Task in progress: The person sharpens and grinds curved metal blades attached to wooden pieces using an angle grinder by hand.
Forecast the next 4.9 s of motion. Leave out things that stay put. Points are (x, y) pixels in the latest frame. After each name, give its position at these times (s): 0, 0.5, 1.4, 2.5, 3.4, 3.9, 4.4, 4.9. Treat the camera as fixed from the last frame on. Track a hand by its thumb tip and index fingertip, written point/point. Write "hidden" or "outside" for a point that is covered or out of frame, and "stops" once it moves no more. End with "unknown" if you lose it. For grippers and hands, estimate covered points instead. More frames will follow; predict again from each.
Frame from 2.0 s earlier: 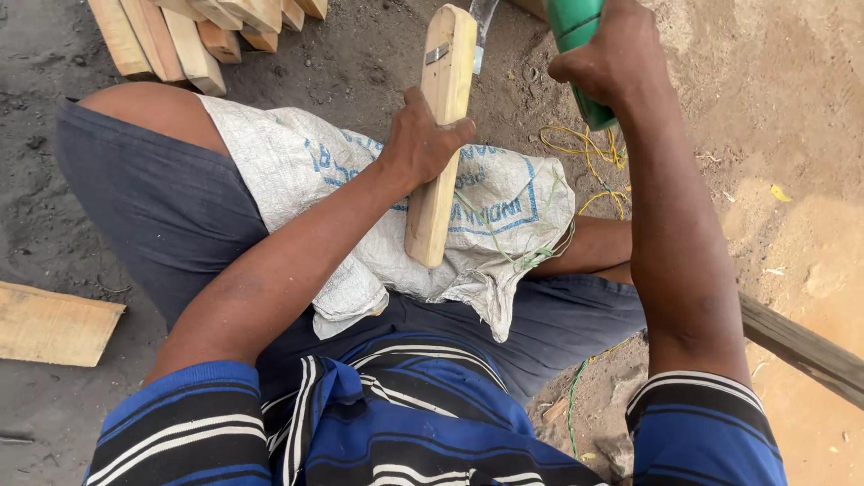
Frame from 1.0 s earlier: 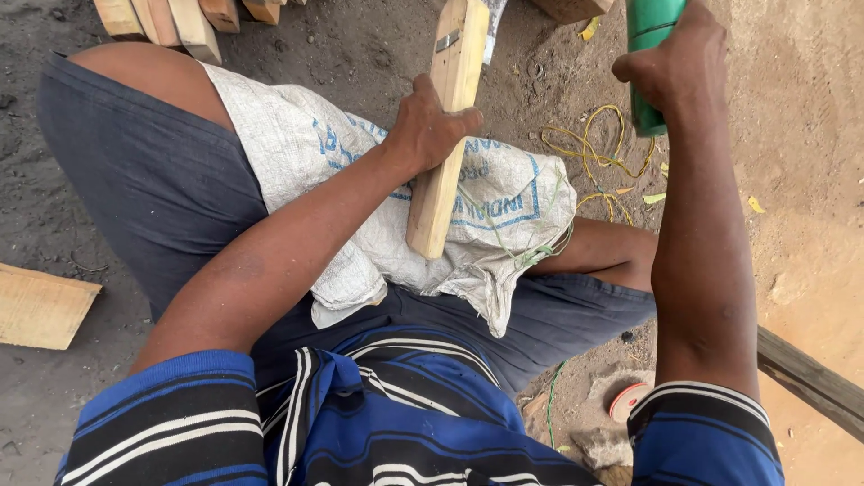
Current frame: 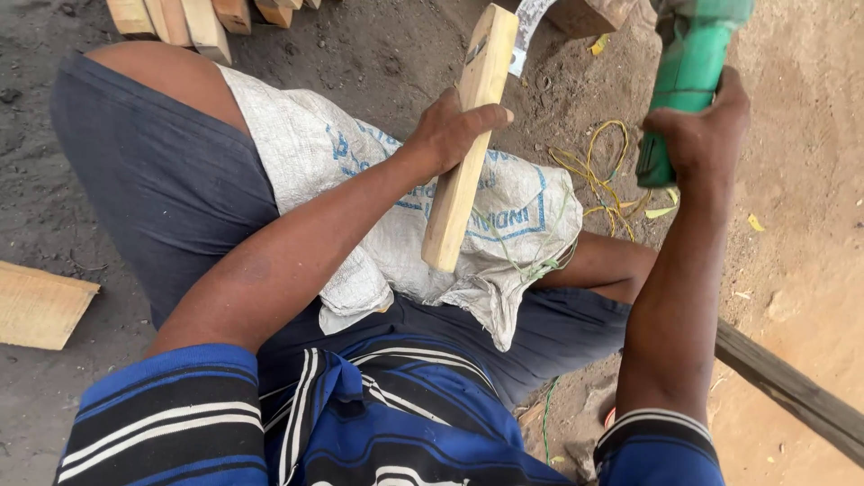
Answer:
green angle grinder: (689, 70) (635, 47) (619, 39) (572, 74) (552, 76) (565, 49) (610, 64) (703, 80)
curved blade on wooden base: (470, 135) (473, 135) (472, 137) (438, 146) (437, 158) (431, 152) (436, 151) outside
left hand: (503, 119)/(470, 105) (511, 108)/(495, 111) (507, 108)/(492, 120) (475, 106)/(455, 131) (470, 109)/(457, 130) (466, 111)/(448, 132) (470, 99)/(452, 123) outside
right hand: (648, 121)/(686, 74) (607, 95)/(639, 63) (594, 100)/(628, 54) (542, 136)/(581, 94) (532, 133)/(579, 84) (542, 116)/(587, 85) (574, 109)/(616, 86) (657, 111)/(683, 88)

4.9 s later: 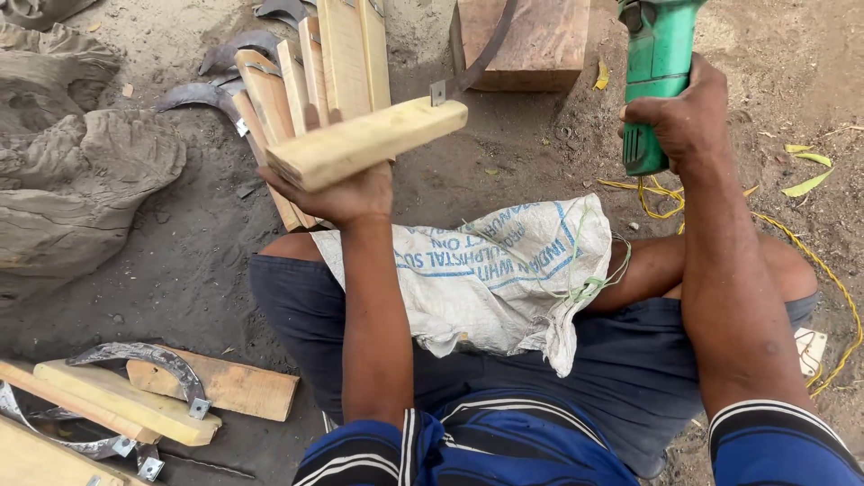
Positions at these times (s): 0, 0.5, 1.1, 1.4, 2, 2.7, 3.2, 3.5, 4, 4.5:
green angle grinder: (659, 54) (649, 51) (573, 97) (582, 82) (587, 95) (587, 83) (594, 77) (583, 88) (605, 92) (582, 73)
curved blade on wooden base: (370, 139) (431, 137) (447, 139) (449, 130) (444, 132) (445, 134) (444, 134) (440, 133) (443, 131) (436, 138)
left hand: (276, 166)/(316, 107) (393, 134)/(405, 132) (425, 139)/(432, 141) (437, 135)/(436, 136) (435, 137)/(436, 139) (435, 139)/(438, 143) (434, 138)/(436, 140) stops
right hand: (630, 107)/(654, 69) (628, 116)/(650, 79) (582, 154)/(603, 87) (583, 140)/(609, 85) (601, 149)/(623, 88) (585, 140)/(609, 87) (600, 126)/(626, 70) (597, 133)/(617, 77) (603, 147)/(629, 93) (593, 132)/(605, 74)

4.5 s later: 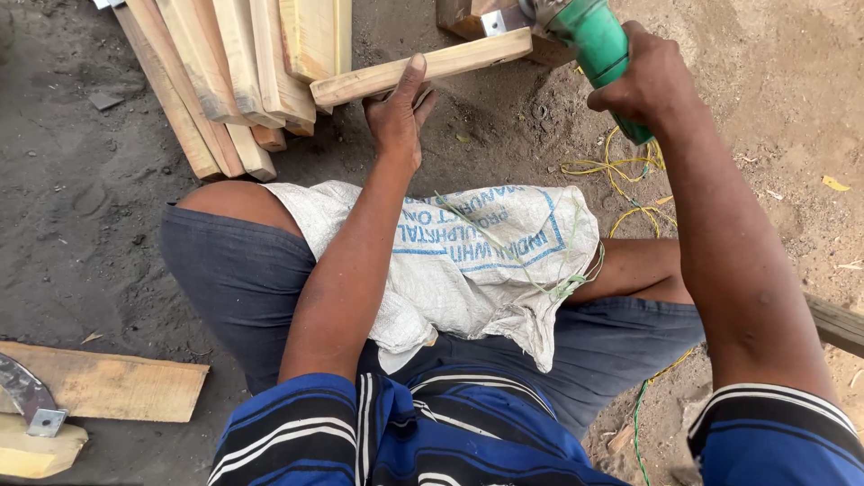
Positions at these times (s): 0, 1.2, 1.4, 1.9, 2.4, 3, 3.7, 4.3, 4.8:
green angle grinder: (598, 38) (601, 41) (592, 55) (596, 31) outside (595, 22) (581, 33) (594, 15) (580, 50)
left hand: (421, 65)/(409, 73) (419, 58)/(406, 64) (417, 55)/(404, 60) (414, 57)/(398, 61) (408, 58)/(399, 63) (408, 55)/(396, 60) (411, 57)/(400, 62) (407, 61)/(397, 67) (411, 54)/(400, 59)
right hand: (594, 105)/(616, 46) (602, 102)/(634, 46) (593, 108)/(623, 55) (589, 97)/(614, 40) (597, 60)/(633, 11) (592, 84)/(627, 38) (576, 102)/(603, 59) (583, 69)/(618, 22) (590, 107)/(620, 62)

